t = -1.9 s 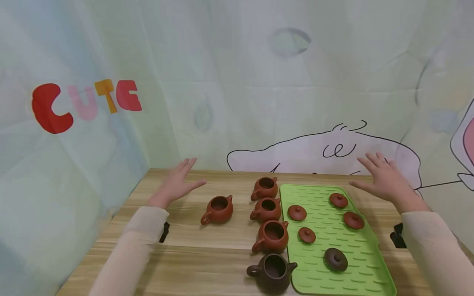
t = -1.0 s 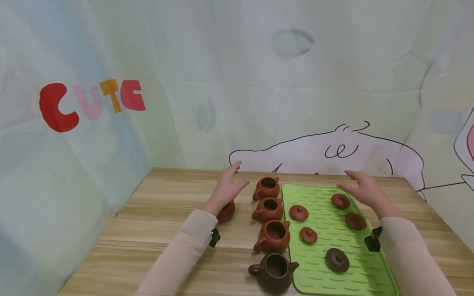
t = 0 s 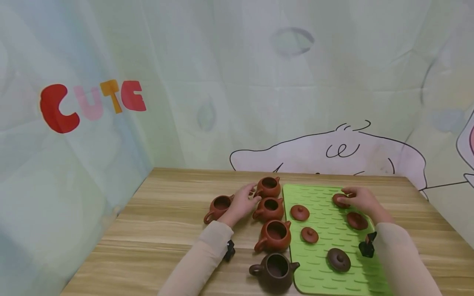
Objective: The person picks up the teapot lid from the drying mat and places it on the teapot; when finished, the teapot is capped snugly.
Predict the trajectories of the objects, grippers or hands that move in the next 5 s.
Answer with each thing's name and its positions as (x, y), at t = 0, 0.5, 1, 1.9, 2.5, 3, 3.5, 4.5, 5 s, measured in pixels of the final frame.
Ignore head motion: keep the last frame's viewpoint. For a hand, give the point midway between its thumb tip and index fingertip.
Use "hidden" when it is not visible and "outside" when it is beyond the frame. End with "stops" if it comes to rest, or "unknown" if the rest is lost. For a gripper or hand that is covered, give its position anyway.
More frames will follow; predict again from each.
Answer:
red clay teapot lid: (341, 200) (342, 200) (341, 200) (311, 181) (285, 175) (272, 177) (270, 179) stops
right hand: (328, 194) (329, 197) (329, 196) (300, 179) (275, 172) (262, 175) (260, 177) (259, 179) (261, 176)

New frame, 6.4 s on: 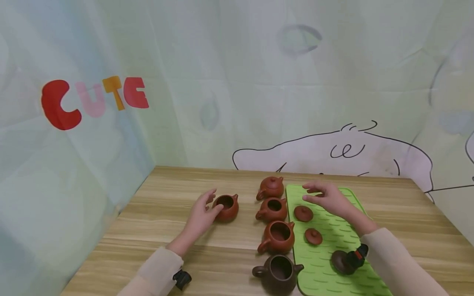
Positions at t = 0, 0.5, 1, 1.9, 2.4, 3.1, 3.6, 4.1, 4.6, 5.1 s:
red clay teapot lid: (303, 214) (303, 214) (303, 213) (302, 214) (300, 203) (262, 188) (238, 189) (226, 195) (224, 199) (225, 201)
left hand: (211, 196) (206, 206) (205, 209) stops
right hand: (293, 190) (293, 201) (291, 210) (292, 210) (289, 199) (253, 185) (229, 186) (216, 190) (215, 195) (215, 198)

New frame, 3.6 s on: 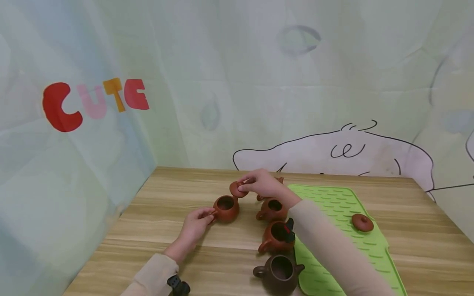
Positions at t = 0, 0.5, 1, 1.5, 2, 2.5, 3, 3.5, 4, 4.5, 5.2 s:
red clay teapot lid: (238, 189) (226, 195) (225, 200) stops
left hand: (206, 212) (206, 213) (206, 213) (206, 213) (206, 212) (206, 210) (213, 198) (236, 201) (250, 210) (254, 211) (254, 211)
right hand: (229, 186) (217, 191) (215, 196) (216, 198) (215, 199) (218, 190) (247, 183) (285, 201) (304, 220) (302, 228) (302, 232)

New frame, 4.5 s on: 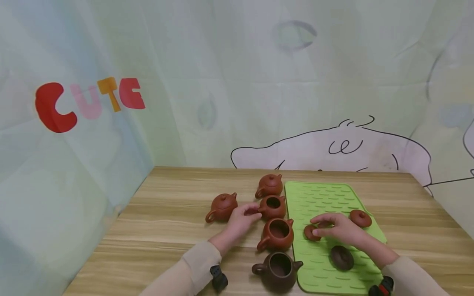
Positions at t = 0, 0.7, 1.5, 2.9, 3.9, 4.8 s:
small red clay teapot lid: (312, 233) (312, 233) (301, 211) (273, 200) stops
right hand: (301, 226) (300, 230) (289, 208) (263, 198) (263, 199) (293, 186)

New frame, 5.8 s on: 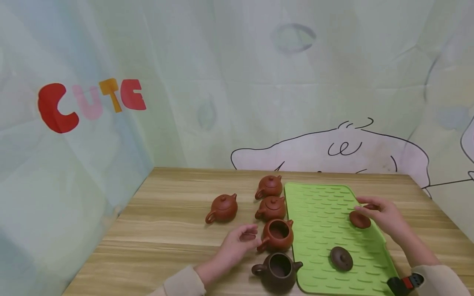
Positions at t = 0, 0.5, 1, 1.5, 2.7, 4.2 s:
red clay teapot lid: (360, 219) (360, 219) (360, 219) (359, 219) (332, 211) (279, 226)
left hand: (252, 232) (256, 240) stops
right hand: (345, 202) (347, 209) (347, 212) (347, 213) (320, 206) (269, 221)

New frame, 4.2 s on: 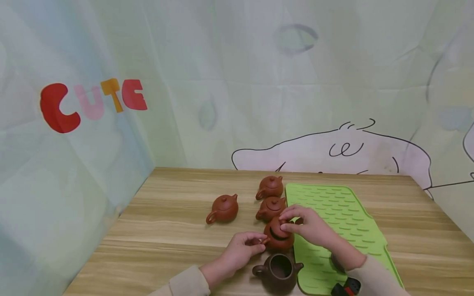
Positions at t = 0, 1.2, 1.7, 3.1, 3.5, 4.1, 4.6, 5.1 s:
dark brown teapot lid: (338, 263) (338, 263) (338, 263) (338, 263) (342, 260) (342, 260) (341, 259) (327, 251)
left hand: (258, 240) (258, 241) (257, 240) (256, 261) (255, 263) stops
right hand: (270, 222) (267, 225) (276, 220) (328, 249) (330, 251) (328, 255) (328, 255) (314, 247)

